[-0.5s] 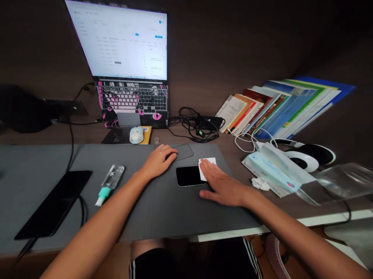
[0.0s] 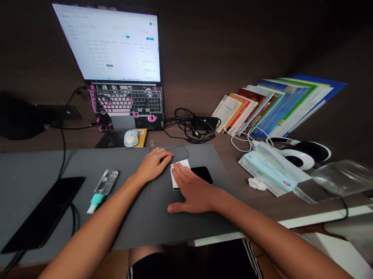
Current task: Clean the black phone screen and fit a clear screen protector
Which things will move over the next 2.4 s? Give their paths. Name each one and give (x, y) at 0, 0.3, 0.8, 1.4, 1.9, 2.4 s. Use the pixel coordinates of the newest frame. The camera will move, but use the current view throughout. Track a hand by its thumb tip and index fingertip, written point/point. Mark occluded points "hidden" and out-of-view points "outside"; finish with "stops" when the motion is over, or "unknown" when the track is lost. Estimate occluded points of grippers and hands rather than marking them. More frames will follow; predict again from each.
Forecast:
white cleaning wipe: (180, 172) (181, 176) (207, 174) (199, 147) (198, 153) (206, 149)
clear screen protector: (176, 154) (176, 154) (176, 154) (175, 155) (171, 153) (186, 160)
left hand: (170, 156)/(174, 157) (170, 157)/(173, 158) (170, 156)/(171, 154) (169, 162)/(170, 150) (169, 161)/(165, 147) (185, 171)/(184, 149)
right hand: (166, 214)/(172, 170) (175, 220)/(171, 175) (205, 202)/(198, 171) (203, 152)/(194, 145) (199, 158)/(193, 145) (193, 186)/(189, 151)

